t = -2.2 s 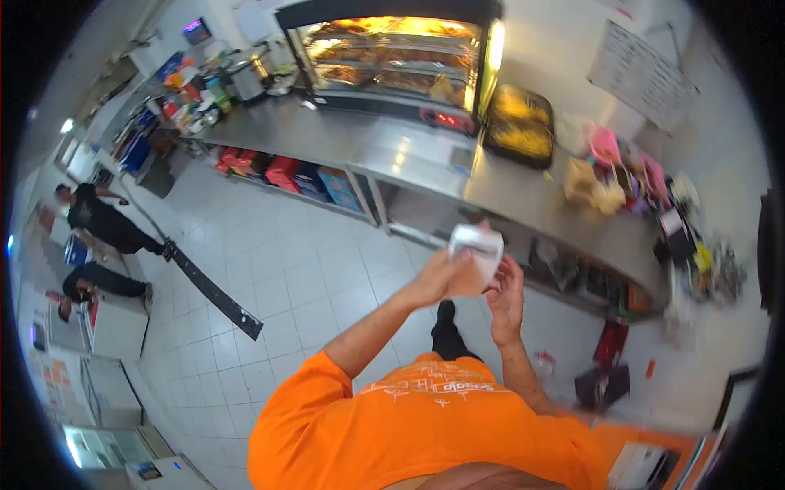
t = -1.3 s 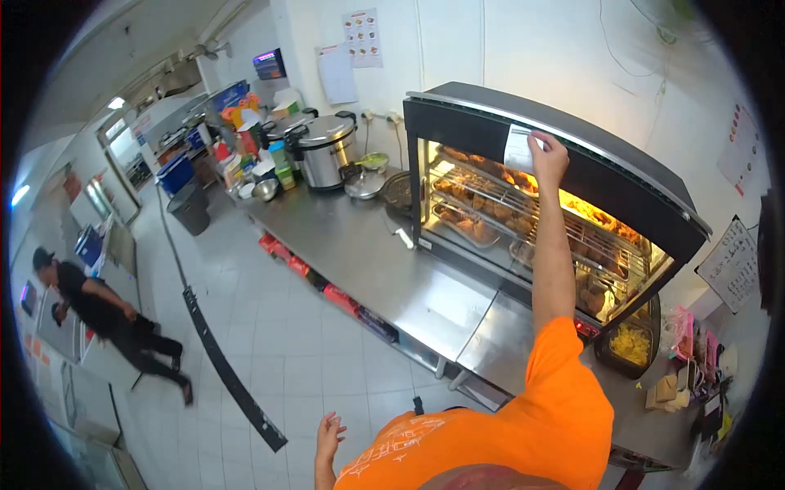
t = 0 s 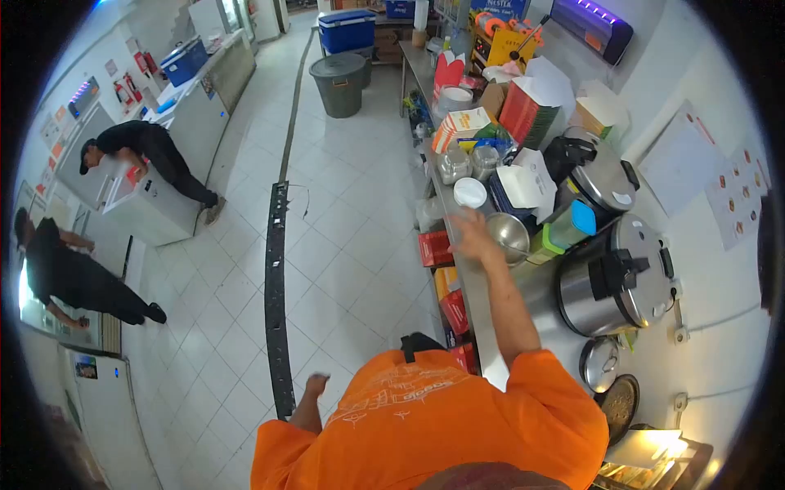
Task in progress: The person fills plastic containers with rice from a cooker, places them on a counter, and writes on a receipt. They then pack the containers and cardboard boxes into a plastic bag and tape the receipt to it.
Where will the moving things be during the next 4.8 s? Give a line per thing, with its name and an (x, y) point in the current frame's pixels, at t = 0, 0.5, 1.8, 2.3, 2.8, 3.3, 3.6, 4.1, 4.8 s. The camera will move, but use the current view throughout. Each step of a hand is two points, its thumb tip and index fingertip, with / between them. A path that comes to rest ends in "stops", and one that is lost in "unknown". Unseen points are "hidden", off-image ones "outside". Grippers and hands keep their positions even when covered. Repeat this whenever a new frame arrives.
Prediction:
clear plastic clamshell container: hidden hidden hidden hidden hidden hidden (461, 152) (480, 131) (485, 239)
left hand: (328, 376)/(329, 377) (388, 216)/(385, 217) (439, 179)/(445, 181) (441, 181)/(447, 184) (442, 182)/(447, 183) (443, 183)/(449, 184) (446, 183)/(449, 186) (448, 182)/(443, 188) (445, 172)/(469, 161)
right hand: (452, 252)/(448, 216) (456, 171)/(439, 157) (447, 167)/(442, 159) (448, 167)/(443, 159) (444, 167)/(441, 159) (446, 168)/(442, 161) (448, 166)/(445, 162) (494, 124)/(493, 123) (521, 220)/(520, 223)

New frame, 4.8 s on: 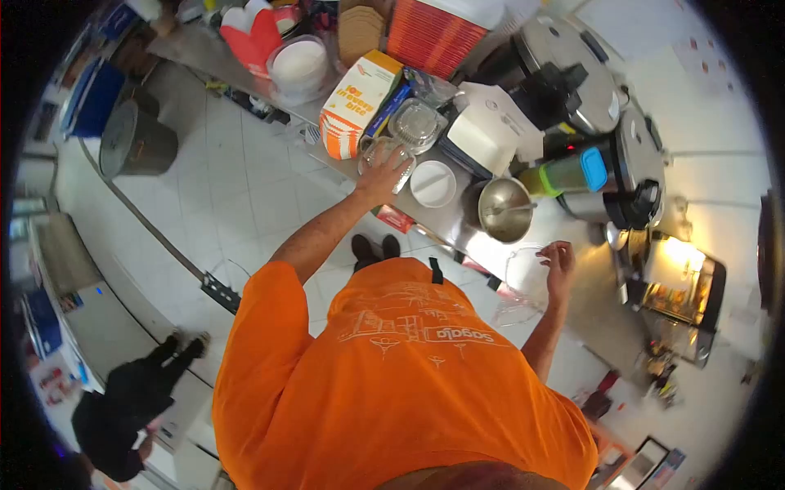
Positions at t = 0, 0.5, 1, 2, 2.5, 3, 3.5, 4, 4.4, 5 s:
clear plastic clamshell container: (525, 284) (531, 277) (545, 248) stops
clear plastic clamshell container: (400, 142) (400, 142) (400, 142) (404, 145) (411, 147) (413, 146) (416, 145) (417, 146) (418, 148) (422, 150)
left hand: (393, 196)/(410, 160) (393, 199)/(415, 166) (395, 196)/(414, 168) (398, 189)/(390, 149) (406, 163)/(405, 139) (408, 159)/(408, 139) (411, 158)/(410, 139) (413, 157)/(410, 136) (413, 170)/(417, 161) (444, 110)/(443, 101)
right hand: (553, 246)/(551, 246) (566, 294)/(563, 293) (466, 223)/(462, 218) (400, 187)/(398, 189) (422, 169)/(414, 166) (423, 171)/(416, 166) (425, 173)/(416, 163) (426, 170)/(416, 160) (421, 174)/(415, 170) (404, 194)/(405, 193)

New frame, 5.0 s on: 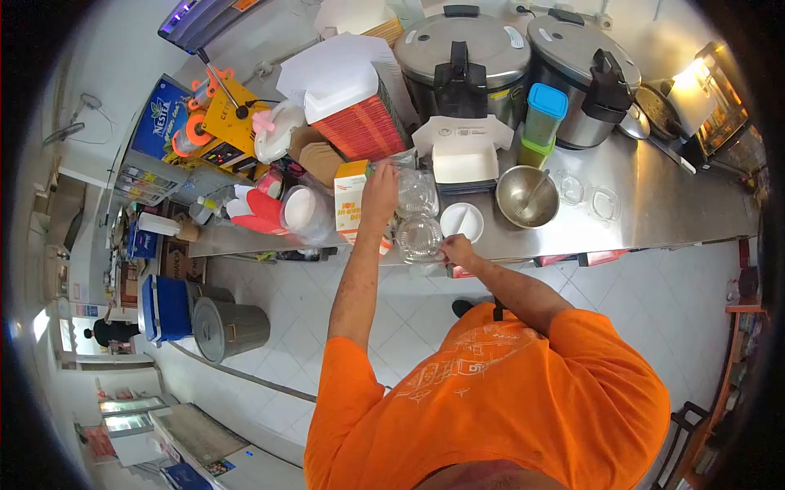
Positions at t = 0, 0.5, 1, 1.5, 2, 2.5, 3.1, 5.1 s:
clear plastic clamshell container: (587, 195) (587, 195) (587, 195) (587, 195) (587, 195) (595, 196) (610, 201) (610, 201)
clear plastic clamshell container: (417, 211) (416, 206) (411, 188) (445, 193) (654, 175) (669, 225) (638, 196) (638, 196)
left hand: (399, 174)/(394, 169) (406, 204)/(403, 198) (376, 188)/(375, 185) (370, 187)/(373, 189) (606, 220)/(596, 205) (599, 208)/(605, 193) (642, 156)/(641, 130) unknown
right hand: (439, 249)/(441, 247) (414, 245)/(415, 214) (414, 258)/(410, 237) (490, 199)/(487, 178) (665, 206)/(668, 203) (674, 196)/(670, 190) (656, 168)/(656, 153) unknown

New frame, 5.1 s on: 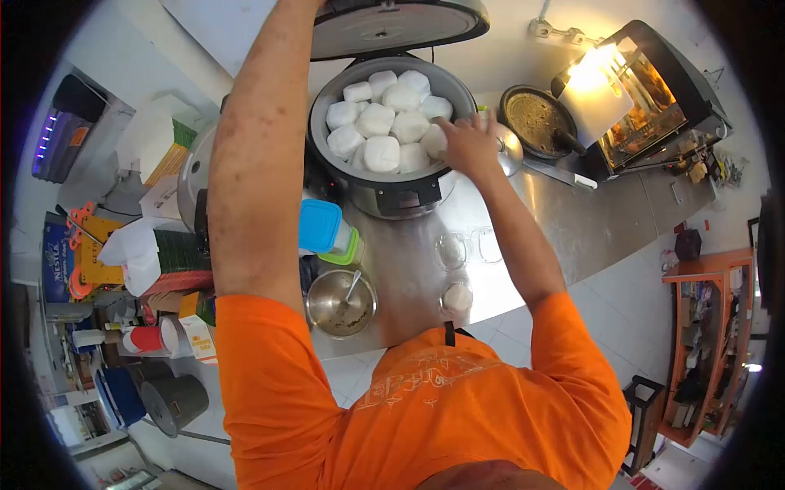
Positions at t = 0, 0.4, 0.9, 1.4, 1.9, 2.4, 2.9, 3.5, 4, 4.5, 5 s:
clear plastic clamshell container: (454, 274) (454, 274) (454, 274) (453, 280) (454, 297) (456, 289) (564, 283) (655, 267) (692, 219) (681, 187) (682, 187)
clear plastic clamshell container: (493, 255) (493, 255) (493, 255) (494, 270) (496, 287) (498, 281) (598, 322) (666, 310) (692, 298) (707, 217) (697, 193)
wrapped white rice portion: (457, 298) (457, 298) (457, 298) (457, 298) (458, 297) (459, 290) (566, 284) (657, 266) (693, 219) (681, 186) (682, 187)
wrapped white rice portion: hidden (447, 133) (493, 286) (500, 288) (503, 289) (503, 284) (605, 325) (672, 309) (697, 296) (710, 216) (700, 193)
large steel rice cooker lid: hidden (392, 52) (397, 111) (397, 111) (397, 111) (397, 111) (397, 111) (397, 111) hidden hidden hidden

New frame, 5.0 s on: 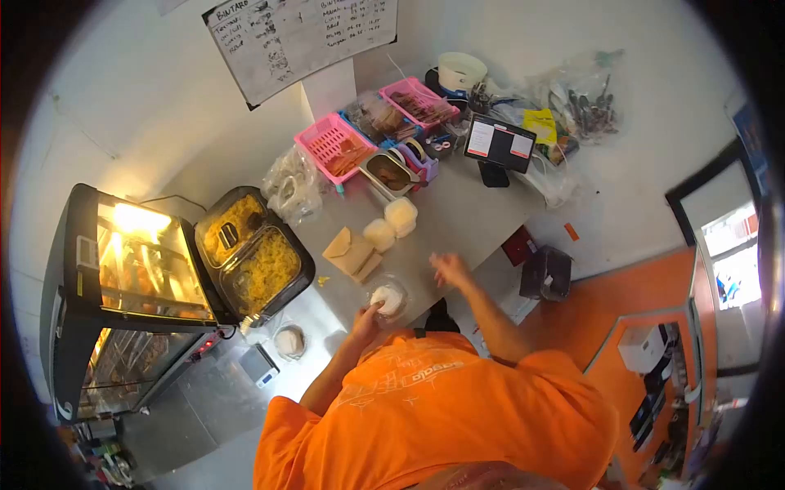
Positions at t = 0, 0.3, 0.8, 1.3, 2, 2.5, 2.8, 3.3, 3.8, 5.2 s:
clear plastic clamshell container: (290, 342) (290, 342) (290, 342) (290, 342) (290, 342) (290, 342) (290, 342) (290, 342) (294, 344) (372, 296)
clear plastic clamshell container: (388, 299) (400, 287) (398, 259) (410, 243) (416, 266) (391, 290) stops
wrapped white rice portion: (288, 342) (288, 342) (288, 342) (288, 342) (288, 342) (288, 342) (288, 342) (288, 342) (294, 344) (367, 295)
wrapped white rice portion: (388, 299) (401, 288) (398, 259) (405, 243) (412, 268) (390, 293) (391, 293) (391, 293) (391, 293) hidden
left hand: (380, 303)/(384, 301) (394, 293)/(401, 289) (400, 271)/(399, 261) (420, 245)/(400, 244) (414, 274)/(417, 268) (397, 295)/(372, 311) (383, 311)/(363, 327) (246, 324)/(227, 325) (295, 345)/(279, 350) (364, 299)/(358, 288)
right hand: (431, 258)/(432, 266) (432, 159)/(433, 161) (440, 175)/(441, 176) (432, 222)/(435, 226) (446, 206)/(444, 203) (431, 158)/(429, 160) (443, 172)/(445, 174) (456, 206)/(456, 211) (381, 263)/(380, 266) (397, 292)/(395, 290)

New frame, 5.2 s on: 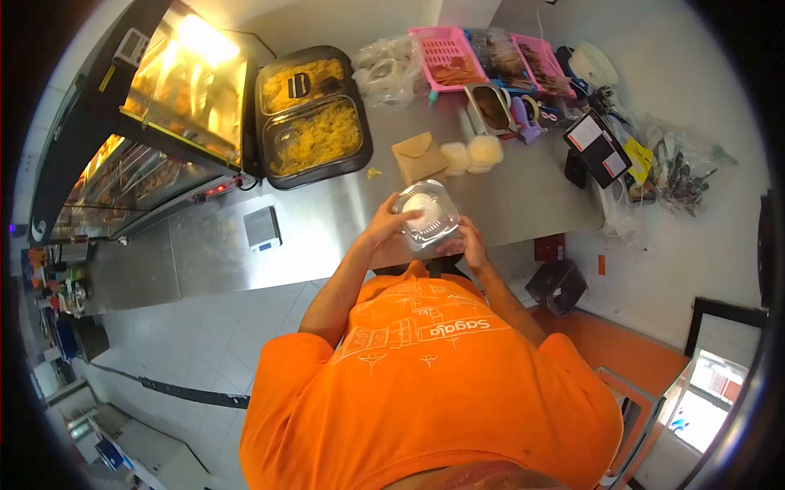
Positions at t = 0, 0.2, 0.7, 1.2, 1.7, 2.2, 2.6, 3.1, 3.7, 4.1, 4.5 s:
white paper receipt: (38, 229) (38, 229) (38, 229) (38, 229) (30, 259) (78, 227) (376, 194) (379, 227) (357, 236) (342, 231) (340, 227)
clear plastic clamshell container: (426, 213) (444, 218) (452, 208) stops
wrapped white rice portion: (421, 209) (444, 215) stops
blue pen: hidden hidden hidden hidden hidden hidden hidden hidden (593, 148) (510, 222) (395, 234)
left hand: (419, 212)/(412, 198) (448, 216)/(430, 188) (448, 202)/(420, 203) (176, 231)/(176, 232) (38, 225)/(41, 220) (88, 230)/(83, 226) (363, 211)/(354, 191) (379, 238)/(362, 223) (362, 249)/(351, 230) (350, 249)/(339, 224) (352, 250)/(336, 220)
right hand: (453, 223)/(449, 220) (457, 225)/(464, 226) (468, 200)/(467, 193) (475, 188)/(488, 170) (468, 186)/(483, 181) (515, 183)/(516, 186) (553, 112)/(554, 111) (546, 100)/(547, 99) (601, 135)/(588, 149) (533, 191)/(515, 213) (381, 224)/(376, 231)

